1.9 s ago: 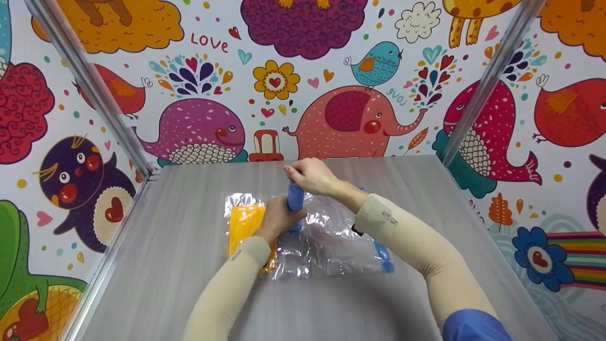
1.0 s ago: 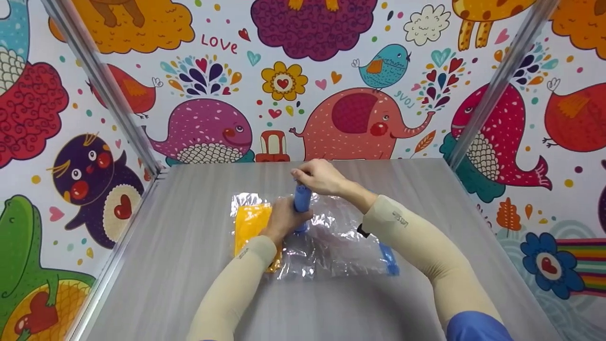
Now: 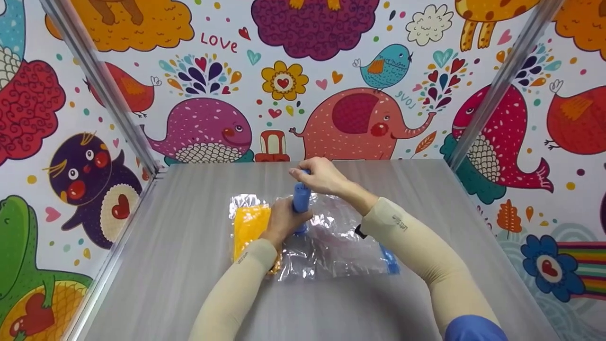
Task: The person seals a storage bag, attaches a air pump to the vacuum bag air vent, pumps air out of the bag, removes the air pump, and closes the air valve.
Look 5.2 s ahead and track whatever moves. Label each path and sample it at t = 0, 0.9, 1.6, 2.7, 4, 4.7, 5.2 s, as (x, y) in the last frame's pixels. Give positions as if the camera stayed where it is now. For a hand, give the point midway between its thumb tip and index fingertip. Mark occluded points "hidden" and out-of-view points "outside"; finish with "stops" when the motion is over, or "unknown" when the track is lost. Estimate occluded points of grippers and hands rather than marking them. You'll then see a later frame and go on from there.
left hand: (307, 214) (305, 214) (305, 213) (305, 213) (272, 233) (272, 234) unknown
right hand: (298, 182) (293, 188) (293, 184) (295, 197) stops

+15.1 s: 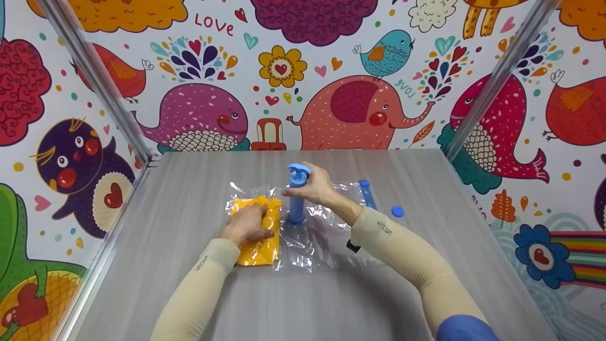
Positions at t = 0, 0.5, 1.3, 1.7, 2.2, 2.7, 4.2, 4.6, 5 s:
blue hand air pump: (297, 194) (296, 193) (297, 193) (297, 192) (299, 186) (317, 174) (383, 163) (392, 168) (394, 168)
right hand: (287, 186) (293, 190) (293, 188) (294, 188) (298, 180) (315, 170) (382, 159) (392, 161) (392, 169)

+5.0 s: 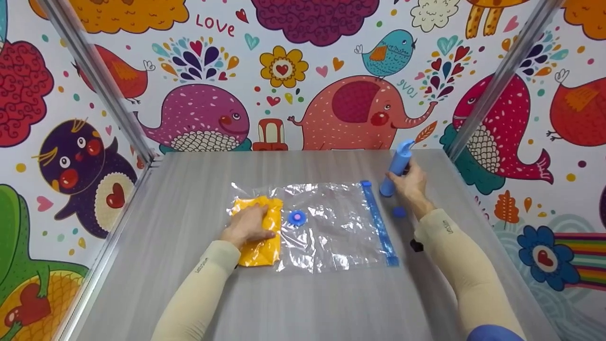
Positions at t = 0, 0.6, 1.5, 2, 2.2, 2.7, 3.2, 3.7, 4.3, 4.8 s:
round blue valve cap: (400, 212) (400, 212) (400, 212) (400, 212) (400, 212) (397, 215) (394, 210) (389, 207) (373, 203) (356, 201)
right hand: (394, 170) (394, 175) (394, 177) (395, 189) (394, 196) (391, 210) (390, 216) (386, 214) (371, 208) (354, 207)

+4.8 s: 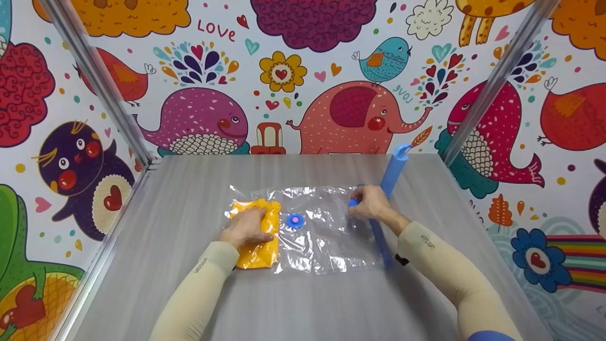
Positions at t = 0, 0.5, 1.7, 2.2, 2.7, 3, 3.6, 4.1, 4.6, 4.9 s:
round blue valve cap: (353, 204) (335, 204) (301, 214) (296, 218) stops
right hand: (351, 210) (331, 209) (299, 220) (296, 223) stops

